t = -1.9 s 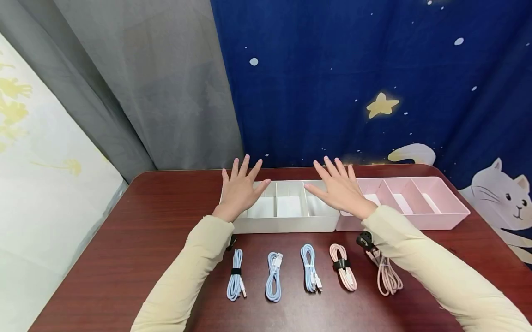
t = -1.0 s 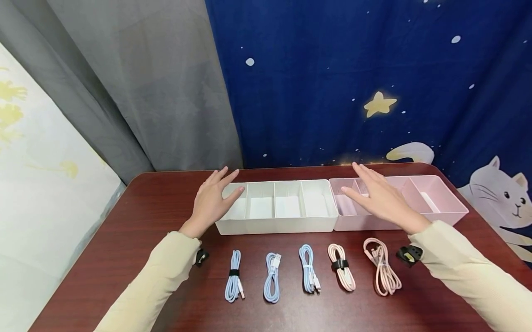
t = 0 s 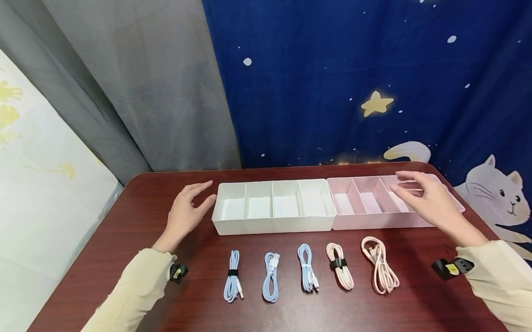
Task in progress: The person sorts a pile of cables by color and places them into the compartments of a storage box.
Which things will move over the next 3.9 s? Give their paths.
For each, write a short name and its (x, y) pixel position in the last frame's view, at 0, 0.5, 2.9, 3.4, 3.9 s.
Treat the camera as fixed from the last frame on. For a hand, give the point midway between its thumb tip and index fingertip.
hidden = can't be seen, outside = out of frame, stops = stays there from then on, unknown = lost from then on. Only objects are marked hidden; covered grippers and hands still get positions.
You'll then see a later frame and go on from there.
white compartment storage box: (274, 207) (274, 207) (274, 207) (267, 206) (253, 206)
pink compartment storage box: (395, 201) (395, 201) hidden (389, 202) (373, 203)
left hand: (207, 190) (202, 194) (211, 204) (206, 202) (191, 203)
right hand: (391, 182) (419, 181) unknown

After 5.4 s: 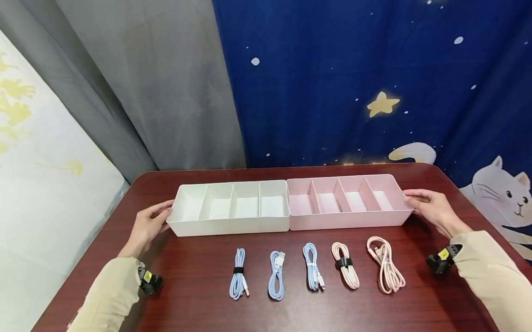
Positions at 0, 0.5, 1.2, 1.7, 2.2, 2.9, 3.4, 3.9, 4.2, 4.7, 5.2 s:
right hand: (399, 197) (400, 196) (409, 201) (406, 220) (388, 247) (380, 253) (379, 255) (381, 256) (380, 257) (378, 259) (379, 254)

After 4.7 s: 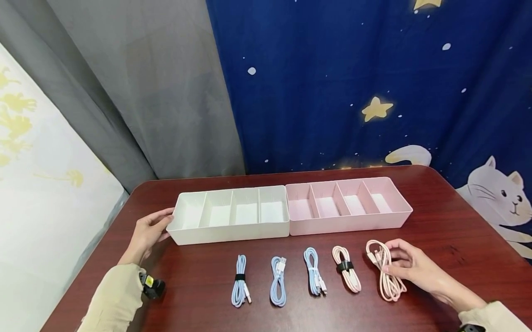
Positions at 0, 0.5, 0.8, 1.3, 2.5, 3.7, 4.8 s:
loosely coiled pink cable: (386, 270) (386, 267) (386, 265) (387, 266) (380, 247) (359, 223) (343, 199)
right hand: (379, 261) (379, 256) (381, 255) (382, 256) (373, 236) (353, 213) (338, 189)

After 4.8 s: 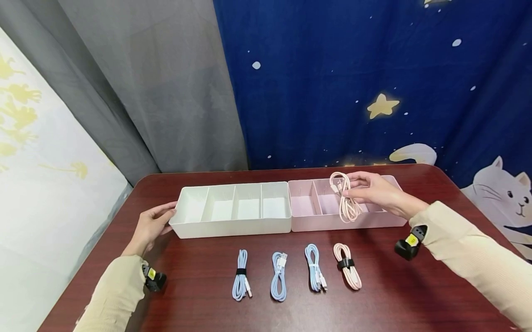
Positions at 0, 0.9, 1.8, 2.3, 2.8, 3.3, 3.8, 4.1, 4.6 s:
loosely coiled pink cable: (345, 196) (336, 188) (329, 194) (329, 196) (328, 197) stops
right hand: (340, 186) (331, 179) (324, 187) stops

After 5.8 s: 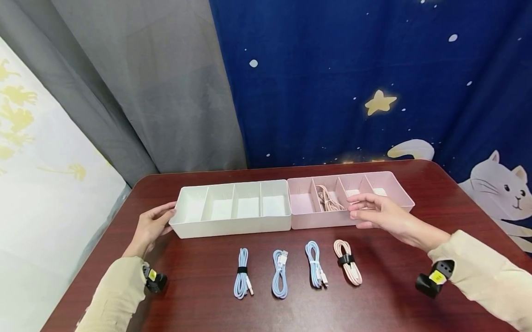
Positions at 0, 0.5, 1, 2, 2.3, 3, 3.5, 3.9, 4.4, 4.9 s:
pink cable with black strap: (347, 262) (347, 262) (347, 262) (347, 263) (347, 262) (349, 262) (349, 262) (348, 258) (345, 254) (342, 247)
right hand: (346, 209) (349, 230) (349, 240) (341, 251) (339, 252) (339, 252) (340, 252) (339, 250) (336, 245) (332, 238)

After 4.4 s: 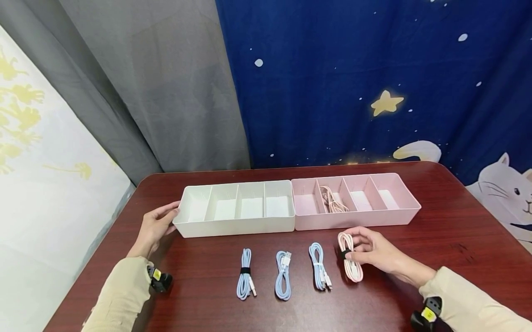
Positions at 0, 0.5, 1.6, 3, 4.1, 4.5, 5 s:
pink cable with black strap: (350, 256) (346, 250) (334, 231) (320, 198) (307, 191) (307, 191) (304, 195)
right hand: (340, 247) (337, 240) (326, 221) (312, 190) (300, 184) (300, 185) (298, 188)

